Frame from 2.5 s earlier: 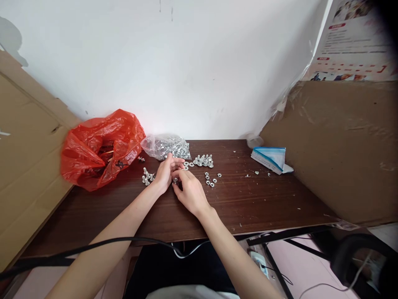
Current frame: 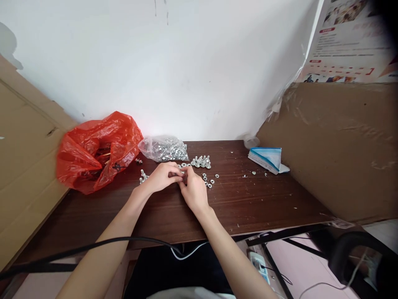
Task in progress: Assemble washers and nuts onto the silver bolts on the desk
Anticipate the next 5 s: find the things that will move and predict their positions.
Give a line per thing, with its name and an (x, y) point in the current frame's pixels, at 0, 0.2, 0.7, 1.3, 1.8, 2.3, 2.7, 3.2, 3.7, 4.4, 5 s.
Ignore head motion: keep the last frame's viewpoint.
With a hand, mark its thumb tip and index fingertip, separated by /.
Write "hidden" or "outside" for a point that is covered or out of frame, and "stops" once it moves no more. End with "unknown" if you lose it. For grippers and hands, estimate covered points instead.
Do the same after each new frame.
left hand: (186, 179)/(186, 180) (184, 180)/(186, 178) (180, 176)/(184, 180) (180, 179)/(183, 175) (180, 180)/(183, 175) (185, 179)/(182, 174) (183, 173)/(181, 174) (184, 177)/(187, 174) (181, 176)/(189, 171) (177, 176)/(185, 166) (179, 168)/(183, 162)
right hand: (182, 180)/(181, 172) (182, 181)/(181, 172) (183, 181)/(181, 173) (183, 181)/(182, 172) (183, 181)/(182, 173) (185, 181)/(183, 172) (183, 181)/(181, 178) (184, 179)/(181, 177) (184, 179)/(182, 175) (185, 178)/(179, 173) (183, 171)/(181, 167)

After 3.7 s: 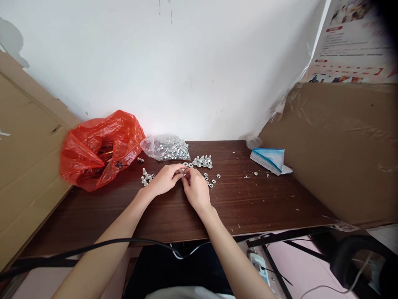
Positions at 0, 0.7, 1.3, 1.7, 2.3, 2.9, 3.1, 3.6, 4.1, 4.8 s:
silver bolt: hidden (180, 171) (180, 169) (186, 165) (182, 166) (188, 170) (188, 167) (185, 167) (184, 160) (184, 162)
small silver nut: hidden (182, 173) (182, 169) (188, 163) (187, 164) (193, 168) (193, 165) (188, 167) (188, 159) (188, 162)
left hand: (183, 175)/(190, 170) (178, 175)/(186, 165) (180, 167)/(184, 160) (186, 167)/(189, 163) (186, 167)/(185, 162) (189, 171)/(190, 166) (190, 169)/(190, 165) (189, 170)/(188, 167) (187, 165)/(187, 160) (185, 166)/(186, 161)
right hand: (186, 177)/(184, 174) (186, 177)/(180, 172) (185, 170)/(182, 166) (188, 166)/(185, 161) (187, 166)/(185, 162) (193, 169)/(189, 167) (193, 166)/(191, 164) (190, 166)/(187, 168) (188, 160)/(186, 159) (188, 165)/(187, 166)

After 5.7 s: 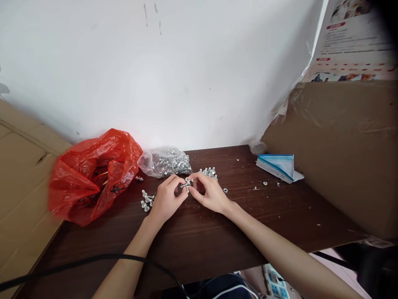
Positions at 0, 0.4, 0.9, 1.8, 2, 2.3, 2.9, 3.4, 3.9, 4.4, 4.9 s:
right hand: (190, 188)/(188, 182) (189, 184)/(193, 189) (188, 188)/(189, 179) (189, 183)/(194, 191) (189, 185)/(190, 188) (189, 186)/(188, 180) (190, 182)/(191, 185) (191, 182)/(195, 192) (190, 183)/(196, 193) (192, 177)/(195, 189) (190, 181)/(191, 187)

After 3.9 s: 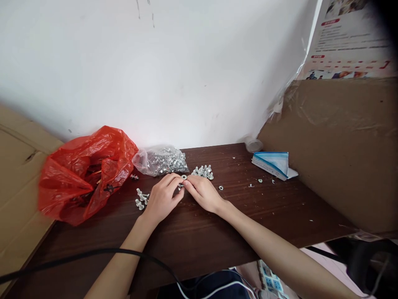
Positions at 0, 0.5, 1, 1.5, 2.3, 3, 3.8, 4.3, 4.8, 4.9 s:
right hand: (185, 181)/(191, 191) (187, 176)/(191, 188) (185, 179)/(186, 185) (183, 182)/(180, 180) (184, 183)/(182, 179) (183, 182)/(182, 178) (182, 183)/(181, 179) (181, 185)/(181, 182) stops

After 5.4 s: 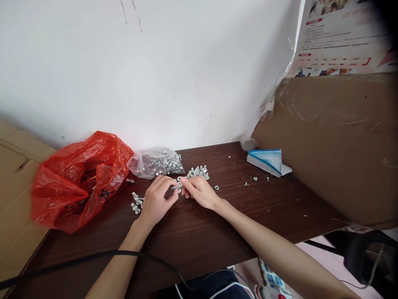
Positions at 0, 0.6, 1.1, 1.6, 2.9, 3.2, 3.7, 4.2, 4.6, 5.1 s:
left hand: (174, 188)/(178, 187) (175, 187)/(177, 185) (176, 188)/(180, 185) (176, 185)/(179, 177) (178, 187)/(178, 182) stops
right hand: (179, 183)/(181, 193) (175, 189)/(177, 189) (176, 188)/(180, 187) (179, 179)/(184, 194) (180, 179)/(185, 195) (180, 179)/(187, 196) (181, 178)/(188, 197) (182, 178)/(189, 196) (181, 177)/(189, 195) (181, 179)/(187, 191)

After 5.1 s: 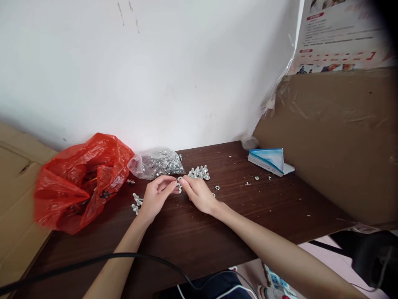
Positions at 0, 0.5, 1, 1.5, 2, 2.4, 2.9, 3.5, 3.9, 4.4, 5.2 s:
right hand: (180, 180)/(187, 191) (180, 179)/(187, 191) (180, 180)/(184, 190) (180, 177)/(182, 191) (180, 178)/(183, 193) (180, 178)/(183, 193) (179, 177)/(191, 196) (175, 186)/(178, 186) (175, 187)/(176, 184) (178, 184)/(178, 185) (177, 184)/(180, 183)

